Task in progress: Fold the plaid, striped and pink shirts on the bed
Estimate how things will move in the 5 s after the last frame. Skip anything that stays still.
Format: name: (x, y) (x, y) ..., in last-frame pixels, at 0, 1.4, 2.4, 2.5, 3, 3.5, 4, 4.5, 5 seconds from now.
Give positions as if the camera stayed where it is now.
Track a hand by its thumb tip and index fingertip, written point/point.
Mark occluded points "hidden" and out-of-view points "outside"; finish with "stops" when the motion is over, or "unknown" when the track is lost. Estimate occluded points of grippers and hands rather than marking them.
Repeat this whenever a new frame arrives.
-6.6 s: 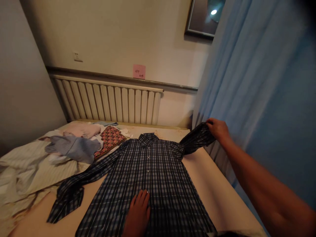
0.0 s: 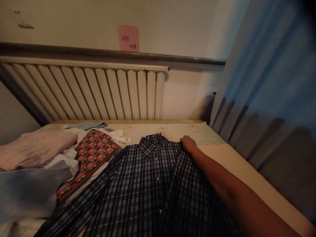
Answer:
dark plaid shirt: (157, 201) (160, 234) outside outside outside stops
right hand: (183, 142)/(182, 142) outside/(192, 220) outside/(192, 224) stops

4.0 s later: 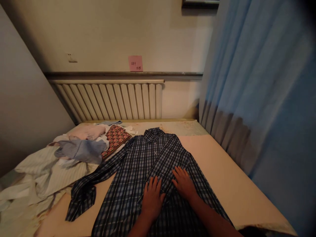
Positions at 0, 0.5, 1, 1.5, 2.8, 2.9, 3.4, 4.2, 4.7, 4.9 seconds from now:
dark plaid shirt: (157, 179) (157, 179) (157, 179) (157, 179) (153, 182) (153, 182) (150, 184) (155, 178) (150, 171) (150, 171)
right hand: (173, 179)/(172, 170) (173, 179)/(172, 170) (173, 179)/(172, 170) (173, 181)/(172, 172) (173, 180)/(172, 172) (173, 180)/(172, 172) (174, 180)/(172, 172) (175, 183)/(171, 173) (169, 163)/(170, 163) (140, 166)/(140, 166)

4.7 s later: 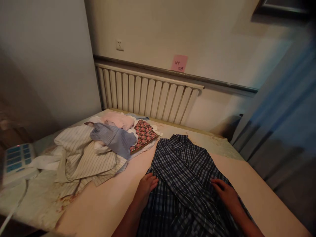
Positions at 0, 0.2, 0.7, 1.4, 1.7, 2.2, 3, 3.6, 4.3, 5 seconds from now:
dark plaid shirt: (184, 186) (184, 186) (182, 180) (181, 180) (181, 179) (182, 179) (181, 178) (180, 173) stops
right hand: (212, 184)/(210, 183) (176, 175)/(175, 175) (165, 164)/(164, 166) (159, 164)/(159, 157) (152, 162)/(150, 161) (153, 160)/(151, 162) (148, 158)/(148, 160) (165, 141)/(164, 142) (158, 138)/(160, 137) (164, 139)/(163, 137)

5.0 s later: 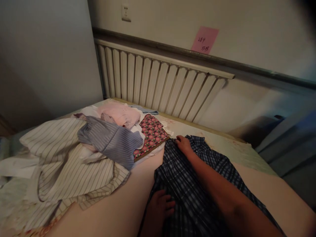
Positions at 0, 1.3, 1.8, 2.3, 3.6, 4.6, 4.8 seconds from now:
dark plaid shirt: (197, 192) (202, 202) (202, 202) (202, 202) (202, 202) (199, 203) (198, 203)
left hand: (166, 194)/(165, 192) (168, 194)/(165, 191) (169, 196)/(166, 192) (169, 196)/(166, 192) (162, 193)/(156, 183) (166, 196)/(164, 189) (167, 196)/(163, 189)
right hand: (177, 141)/(175, 137) (184, 178)/(184, 166) (184, 177)/(184, 166) (184, 178)/(184, 166) (184, 177)/(184, 167) (156, 172)/(154, 172) (156, 170)/(156, 172)

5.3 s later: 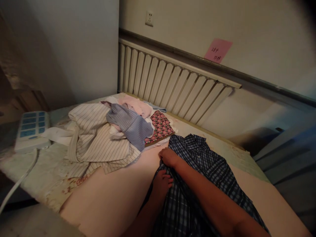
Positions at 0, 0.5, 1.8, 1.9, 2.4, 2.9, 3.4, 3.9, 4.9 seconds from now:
dark plaid shirt: (197, 184) (198, 184) (196, 184) (196, 185) (197, 185) (196, 185) (195, 196) (195, 196) (192, 202)
left hand: (170, 176)/(166, 171) (168, 177)/(164, 169) (168, 177)/(164, 170) (168, 177)/(164, 170) (169, 177)/(165, 169) (168, 176)/(158, 166) (168, 174)/(162, 165) (175, 196)/(177, 184) (183, 236)/(183, 217)
right hand: (163, 158)/(161, 159) (162, 155)/(160, 156) (162, 157)/(162, 158) (162, 157)/(161, 157) (159, 154)/(159, 155) (158, 154)/(158, 154) (201, 188)/(194, 176) outside outside

